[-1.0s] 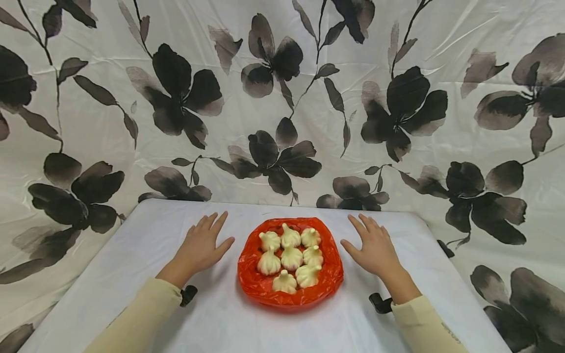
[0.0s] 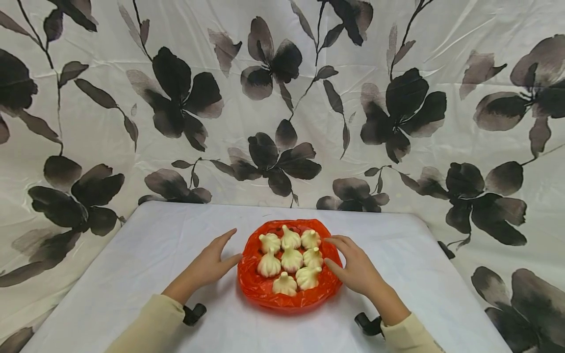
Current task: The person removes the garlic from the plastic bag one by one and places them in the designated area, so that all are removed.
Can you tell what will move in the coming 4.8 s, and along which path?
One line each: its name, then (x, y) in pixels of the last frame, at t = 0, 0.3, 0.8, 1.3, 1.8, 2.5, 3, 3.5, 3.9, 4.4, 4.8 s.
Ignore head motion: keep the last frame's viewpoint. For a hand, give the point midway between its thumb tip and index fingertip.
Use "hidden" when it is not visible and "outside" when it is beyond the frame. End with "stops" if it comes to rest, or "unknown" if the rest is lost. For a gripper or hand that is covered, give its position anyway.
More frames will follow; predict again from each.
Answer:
white garlic bulb: (307, 277) (307, 277) (307, 277) (307, 277) (307, 278) (307, 275) (314, 261) (332, 244) (353, 234) (372, 227) (384, 223)
left hand: (231, 240) (236, 244) (243, 249) (245, 250) (244, 248) (244, 247) (245, 249) stops
right hand: (315, 249) (310, 254) (305, 262) (304, 266) (304, 267) (305, 264) (311, 250) (332, 233) (352, 223) (370, 215) (382, 211)

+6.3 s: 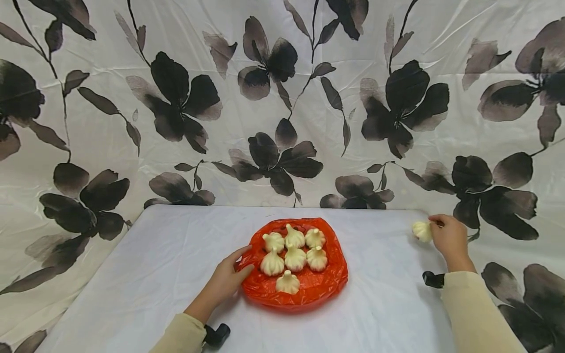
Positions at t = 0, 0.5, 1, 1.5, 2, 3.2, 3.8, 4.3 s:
white garlic bulb: (422, 230) (427, 237) (429, 240) stops
right hand: (421, 219) (425, 226) (430, 230) (428, 228) (425, 226) (376, 219) (348, 225) (328, 234)

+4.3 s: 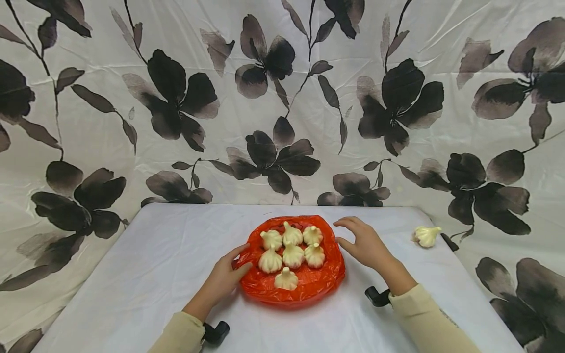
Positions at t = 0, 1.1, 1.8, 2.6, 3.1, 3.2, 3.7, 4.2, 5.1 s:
white garlic bulb: (314, 256) (314, 256) (313, 256) (314, 254) (313, 248) (314, 246) (322, 236) (343, 227) (372, 226)
right hand: (325, 231) (305, 244) (305, 245) (305, 245) (304, 237) (305, 235) (315, 226) (335, 215) (367, 211)

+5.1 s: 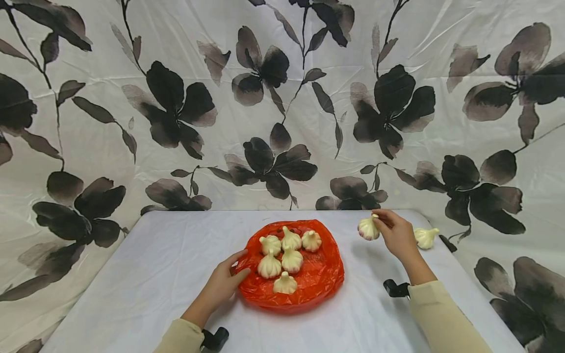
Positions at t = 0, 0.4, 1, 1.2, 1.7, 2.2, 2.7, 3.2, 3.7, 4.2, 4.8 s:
white garlic bulb: (369, 228) (379, 229) (387, 234) (388, 236) (393, 238) (395, 239) (395, 238) (400, 238) stops
right hand: (364, 214) (373, 215) (382, 221) (384, 223) (389, 225) (390, 226) (391, 225) (396, 225) (395, 224) (380, 220) (350, 226)

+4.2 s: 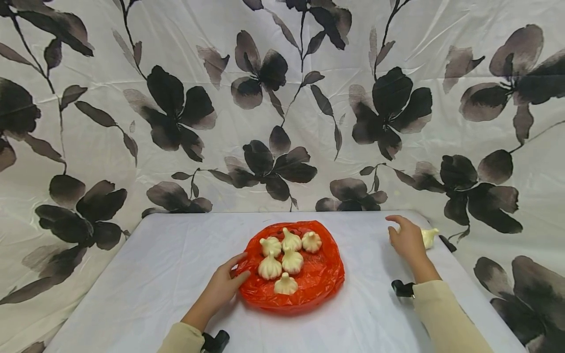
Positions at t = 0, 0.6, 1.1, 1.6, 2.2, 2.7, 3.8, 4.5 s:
right hand: (379, 220) (350, 227) (330, 235) (311, 247) (291, 260) (281, 270) (273, 282) (274, 276)

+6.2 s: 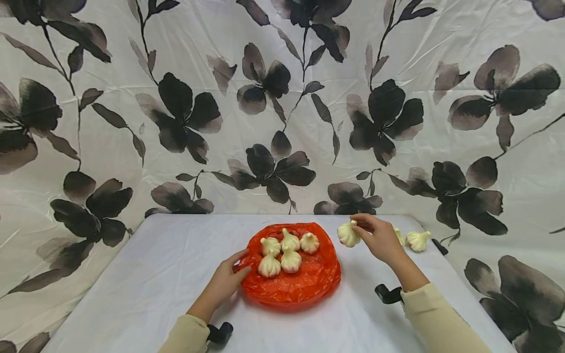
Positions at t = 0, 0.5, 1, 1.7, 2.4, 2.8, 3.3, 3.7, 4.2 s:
white garlic bulb: (349, 233) (370, 232) (387, 234) (403, 238) (413, 244) (414, 248) stops
right hand: (342, 222) (363, 220) (381, 221) (397, 225) (407, 232) (409, 236) (407, 240) (408, 240) (407, 235)

